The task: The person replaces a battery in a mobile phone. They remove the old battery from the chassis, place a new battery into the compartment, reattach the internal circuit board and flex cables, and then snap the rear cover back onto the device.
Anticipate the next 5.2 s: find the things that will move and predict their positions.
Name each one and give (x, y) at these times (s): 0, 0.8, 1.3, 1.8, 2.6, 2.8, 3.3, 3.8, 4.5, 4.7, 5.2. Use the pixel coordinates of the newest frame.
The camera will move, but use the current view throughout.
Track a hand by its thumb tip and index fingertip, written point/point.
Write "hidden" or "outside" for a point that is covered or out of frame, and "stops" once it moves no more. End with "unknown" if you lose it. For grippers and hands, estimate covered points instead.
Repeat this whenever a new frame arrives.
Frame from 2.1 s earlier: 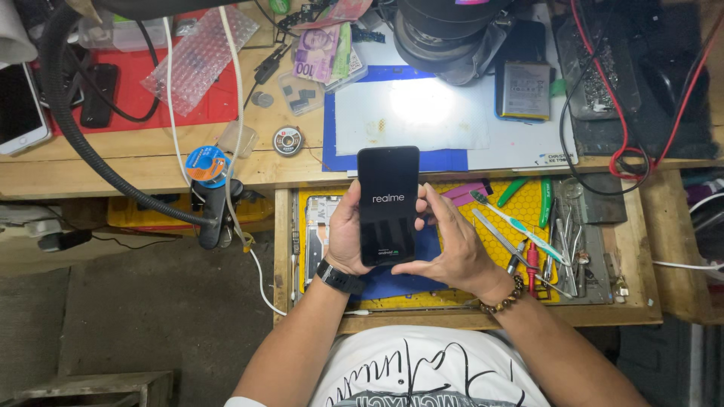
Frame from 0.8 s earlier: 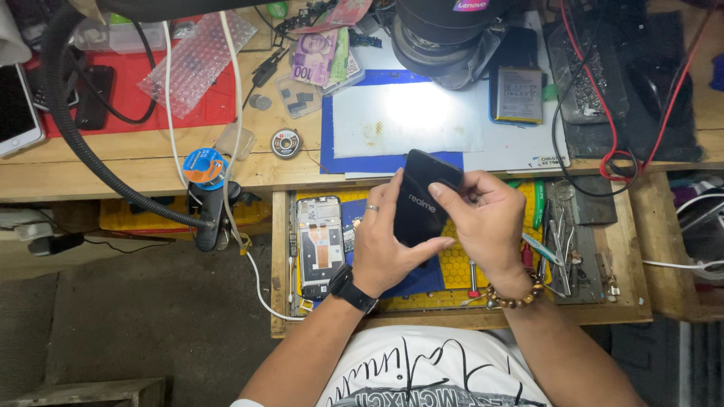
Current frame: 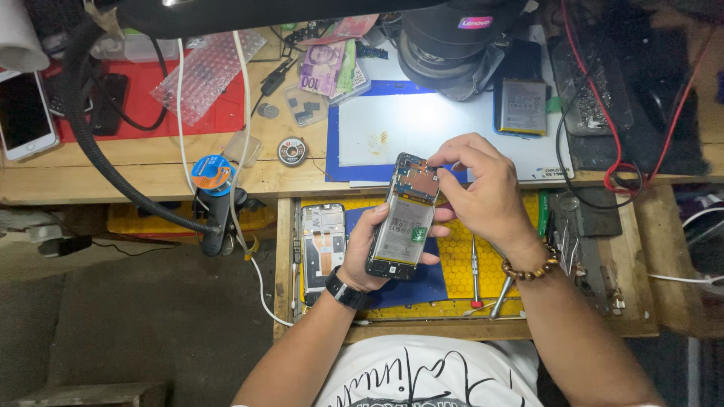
left hand: (384, 202)/(432, 192) (380, 200)/(429, 192) (389, 206)/(434, 199) (385, 203)/(431, 197) (420, 230)/(413, 178) (412, 225)/(411, 179) (401, 221)/(415, 181) (392, 217)/(424, 194) (391, 215)/(425, 196) (392, 216)/(425, 195) (407, 228)/(425, 187)
right hand: (443, 171)/(436, 162) (433, 175)/(431, 165) (430, 172)/(433, 172) (432, 169)/(433, 169) (455, 169)/(437, 161) (454, 171)/(434, 160) (435, 182)/(435, 152) (430, 199)/(437, 159) (430, 198)/(437, 157) (430, 198)/(437, 159) (437, 192)/(435, 157)

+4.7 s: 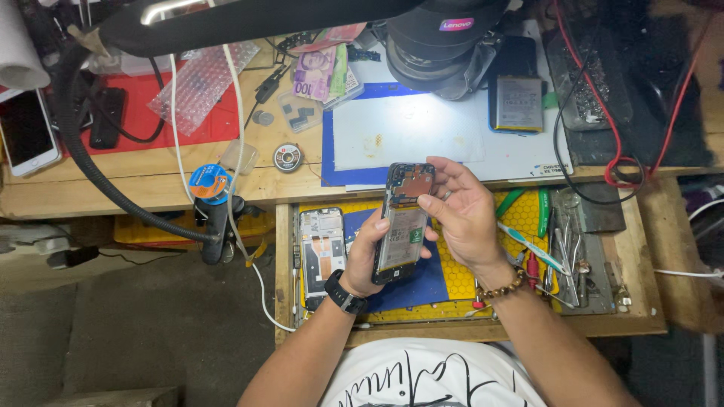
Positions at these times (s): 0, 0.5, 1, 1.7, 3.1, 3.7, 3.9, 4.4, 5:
black Realme smartphone with open back: (405, 222) (407, 223) (415, 218) (418, 230) (424, 239) (425, 240) (424, 239) (425, 239) (413, 232)
left hand: (385, 220)/(418, 197) (399, 231)/(418, 189) (437, 252)/(407, 180) (436, 264)/(409, 195) (437, 271)/(417, 206) (436, 270)/(418, 207) (436, 272)/(418, 207) (437, 272)/(418, 206) (433, 267)/(412, 195)
right hand: (423, 200)/(428, 161) (429, 194)/(426, 159) (467, 198)/(437, 184) (452, 224)/(435, 197) (443, 220)/(429, 207) (444, 217)/(435, 210) (445, 216)/(438, 216) (451, 213)/(443, 209) (447, 208)/(437, 196)

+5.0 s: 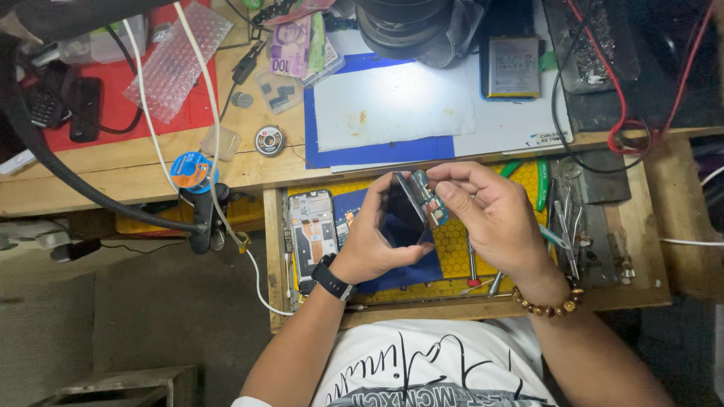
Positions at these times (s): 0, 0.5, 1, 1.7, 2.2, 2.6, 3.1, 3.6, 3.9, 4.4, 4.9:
black Realme smartphone with open back: (406, 215) (402, 213) (389, 221) (383, 212) (372, 218) (382, 208) (394, 200) (402, 207) stops
curved metal tweezers: hidden hidden hidden hidden (504, 230) (512, 238) (506, 235) (519, 242) (525, 245) (482, 238) (465, 227)
left hand: (429, 250)/(406, 174) (419, 246)/(403, 169) (396, 244)/(399, 171) (391, 227)/(390, 166) (357, 221)/(386, 164) (393, 222)/(385, 162) (421, 233)/(389, 166) (424, 246)/(402, 172) stops
right hand: (442, 189)/(431, 176) (432, 193)/(422, 173) (427, 201)/(426, 192) (455, 215)/(452, 204) (502, 226)/(498, 215) (525, 229)/(527, 220) (503, 244)/(508, 227) (551, 247)/(529, 242) (551, 254)/(530, 241) (477, 243)/(475, 224) (456, 232)/(456, 218)

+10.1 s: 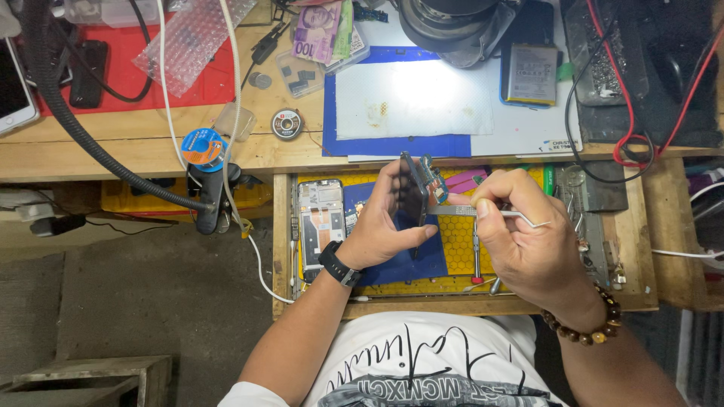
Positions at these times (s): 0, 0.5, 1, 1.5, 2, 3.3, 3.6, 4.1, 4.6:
black Realme smartphone with open back: (414, 196) (415, 196) (414, 196) (416, 209) (418, 230) (422, 231) stops
curved metal tweezers: (488, 211) (487, 208) (503, 205) (542, 190) (510, 197) (496, 198) stops
left hand: (435, 232)/(418, 160) (434, 230)/(417, 160) (431, 228)/(416, 160) (427, 236)/(426, 170) (424, 253)/(446, 194) (427, 257)/(448, 200) stops
right hand: (480, 204)/(479, 205) (481, 199)/(479, 201) (501, 193)/(497, 198) (539, 193)/(528, 192) (491, 207)/(493, 194) (476, 209)/(474, 196) stops

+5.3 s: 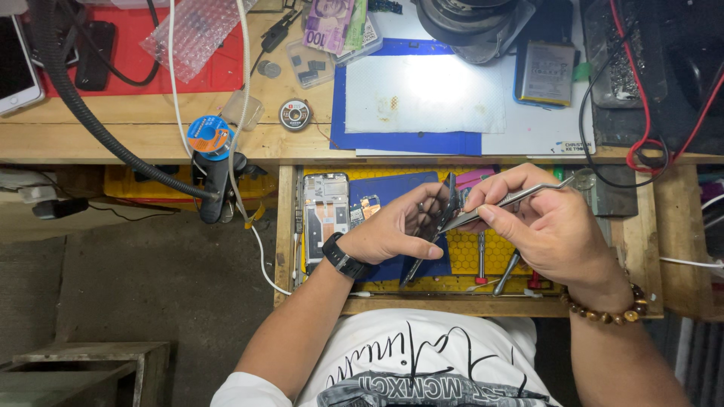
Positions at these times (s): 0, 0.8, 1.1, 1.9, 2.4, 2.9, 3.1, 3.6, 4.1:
black Realme smartphone with open back: (434, 227) (430, 227) (425, 225) (420, 219) (416, 217) (421, 216) (431, 210) (428, 209) (425, 209)
curved metal tweezers: (509, 200) (493, 194) (478, 183) (474, 156) (551, 152) (526, 186) (515, 202) (494, 203) (488, 209)
left hand: (437, 256)/(457, 199) (435, 252)/(456, 192) (432, 246)/(455, 186) (422, 232)/(444, 184) (410, 217)/(444, 174) (428, 222)/(442, 176) (443, 229)/(439, 173) (453, 237)/(423, 165) (451, 248)/(421, 174)
right hand: (490, 213)/(487, 199) (479, 200)/(475, 191) (463, 189)/(460, 180) (456, 164)/(458, 156) (542, 152)/(552, 142) (523, 181)/(525, 177) (522, 184)/(506, 192) (474, 201)/(464, 194) (463, 213)/(453, 210)

